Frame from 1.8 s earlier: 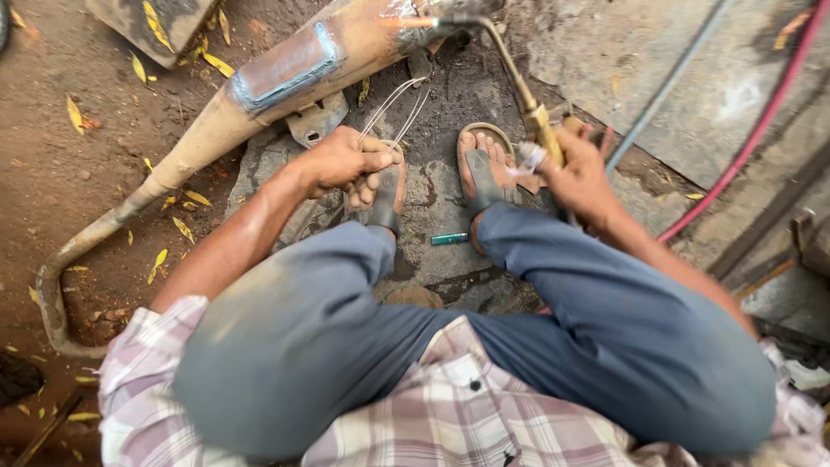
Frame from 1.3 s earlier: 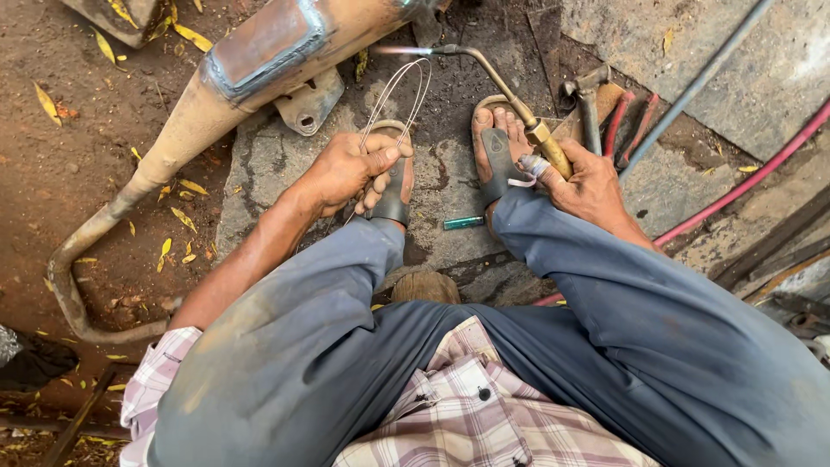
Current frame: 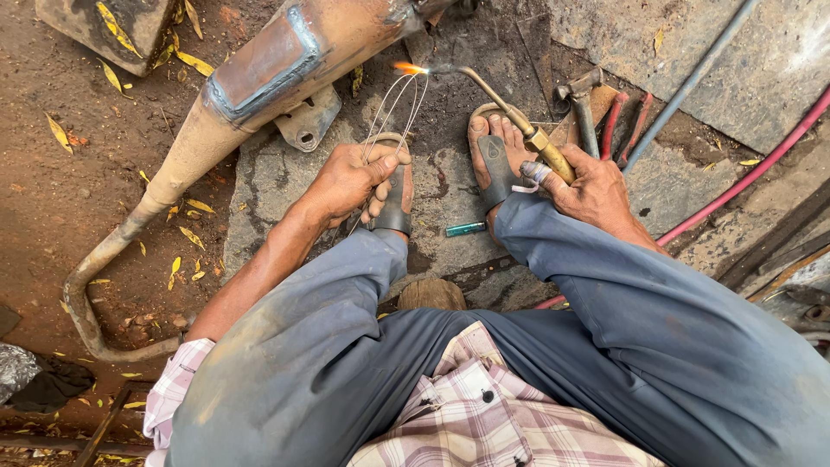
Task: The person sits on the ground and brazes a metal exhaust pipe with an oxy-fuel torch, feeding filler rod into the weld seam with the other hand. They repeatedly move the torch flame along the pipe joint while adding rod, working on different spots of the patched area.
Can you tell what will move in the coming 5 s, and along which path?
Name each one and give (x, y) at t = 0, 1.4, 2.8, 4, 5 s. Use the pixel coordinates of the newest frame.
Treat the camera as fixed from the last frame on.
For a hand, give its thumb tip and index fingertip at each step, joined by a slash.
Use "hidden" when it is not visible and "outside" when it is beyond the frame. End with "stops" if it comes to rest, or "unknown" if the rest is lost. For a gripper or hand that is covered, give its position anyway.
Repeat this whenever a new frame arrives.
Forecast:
brass oxy-fuel torch: (537, 140) (534, 140) (565, 127) (546, 87) (534, 87)
long straight filler rod: hidden hidden hidden (243, 131) (212, 47)
bent thin wire: (394, 114) (404, 114) (410, 104) (441, 107) (441, 107)
left hand: (393, 160)/(407, 160) (397, 157)/(409, 160) (409, 135)/(412, 133) outside outside
right hand: (499, 150)/(523, 139) (504, 156)/(521, 135) (529, 133)/(549, 122) (516, 107)/(513, 118) (513, 116)/(503, 120)

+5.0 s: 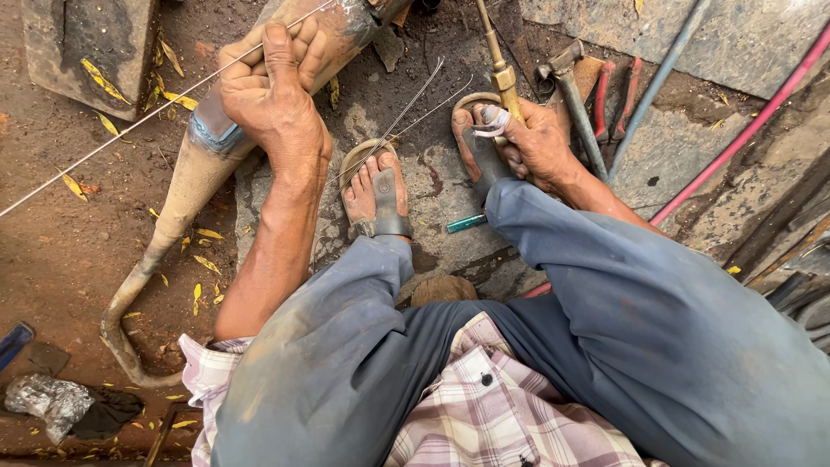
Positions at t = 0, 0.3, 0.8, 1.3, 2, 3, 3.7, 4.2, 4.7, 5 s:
long straight filler rod: (175, 100) (170, 112) (169, 114) (173, 116) (169, 113) (164, 103) (162, 106) (157, 105) (161, 107) (164, 105)
left hand: (269, 8)/(263, 4) (269, 7)/(259, 5) (267, 6)/(261, 7) outside outside outside outside outside outside outside

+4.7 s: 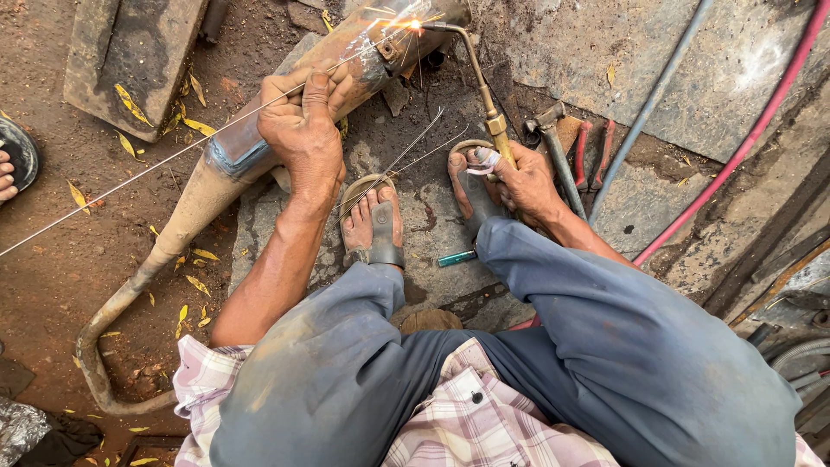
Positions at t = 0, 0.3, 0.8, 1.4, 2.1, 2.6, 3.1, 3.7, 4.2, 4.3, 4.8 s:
left hand: (316, 3)/(307, 10) (318, 3)/(308, 6) (324, 1)/(314, 4) (327, 2)/(317, 5) outside/(318, 1) outside outside outside outside outside outside
right hand: (476, 149)/(475, 157) (476, 148)/(475, 152) (474, 147)/(474, 152) (477, 147)/(474, 151) (477, 142)/(473, 145) (475, 140)/(472, 144) (476, 140)/(472, 148) (475, 138)/(473, 147) (476, 136)/(471, 138) (476, 139)/(471, 141) (473, 130)/(467, 133)

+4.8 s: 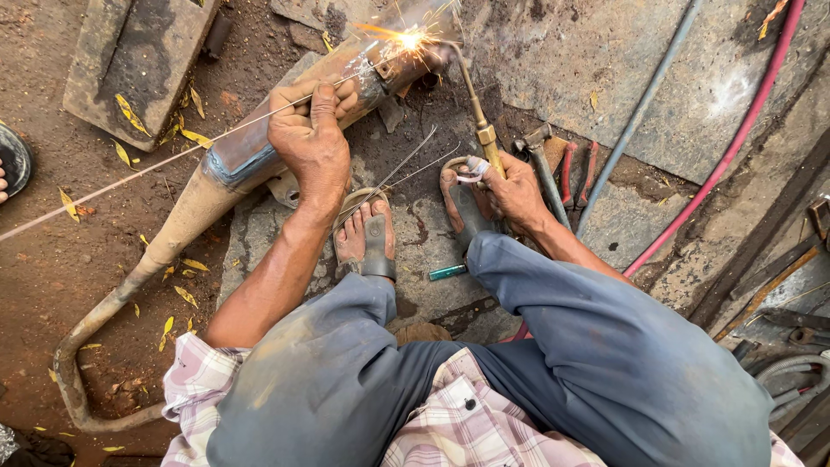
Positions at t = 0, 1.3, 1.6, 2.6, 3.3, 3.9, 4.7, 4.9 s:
brass oxy-fuel torch: (486, 134) (485, 159) (481, 164) (480, 169) (479, 172) stops
long straight filler rod: (201, 145) (271, 205) (270, 206) (267, 215) (265, 215) stops
left hand: (324, 21)/(314, 23) (379, 91)/(364, 90) (373, 95)/(358, 94) (370, 103)/(356, 100) stops
right hand: (465, 151)/(459, 154) (474, 180)/(462, 191) (466, 185)/(456, 194) (463, 187)/(449, 192) (462, 189)/(450, 193) stops

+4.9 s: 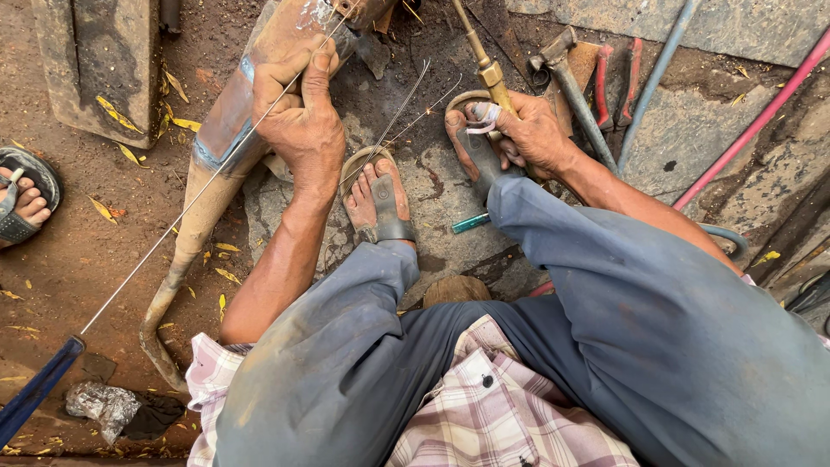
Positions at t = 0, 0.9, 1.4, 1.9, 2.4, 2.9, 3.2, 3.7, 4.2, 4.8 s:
brass oxy-fuel torch: (492, 74) (491, 80) (492, 86) (492, 90) (491, 93) (532, 89) (507, 98) (464, 119) (503, 89) (493, 91)
long straight filler rod: (223, 163) (218, 173) (217, 179) (219, 184) (219, 183) (194, 90) (197, 118) (230, 122) (171, 212) (210, 194)
left hand: outside outside (321, 4)/(307, 0) outside (326, 9)/(317, 13) (306, 29)/(274, 23) (280, 37)/(261, 23) (289, 48)/(280, 44) (266, 33)/(253, 27) (280, 7)/(264, 11)
right hand: (467, 99)/(460, 107) (464, 105)/(459, 115) (466, 110)/(459, 118) (464, 112)/(459, 123) (463, 116)/(458, 126) (489, 94)/(481, 103) (466, 115)/(459, 126) (417, 111)/(426, 139) (468, 101)/(471, 115) (466, 119)/(468, 129)

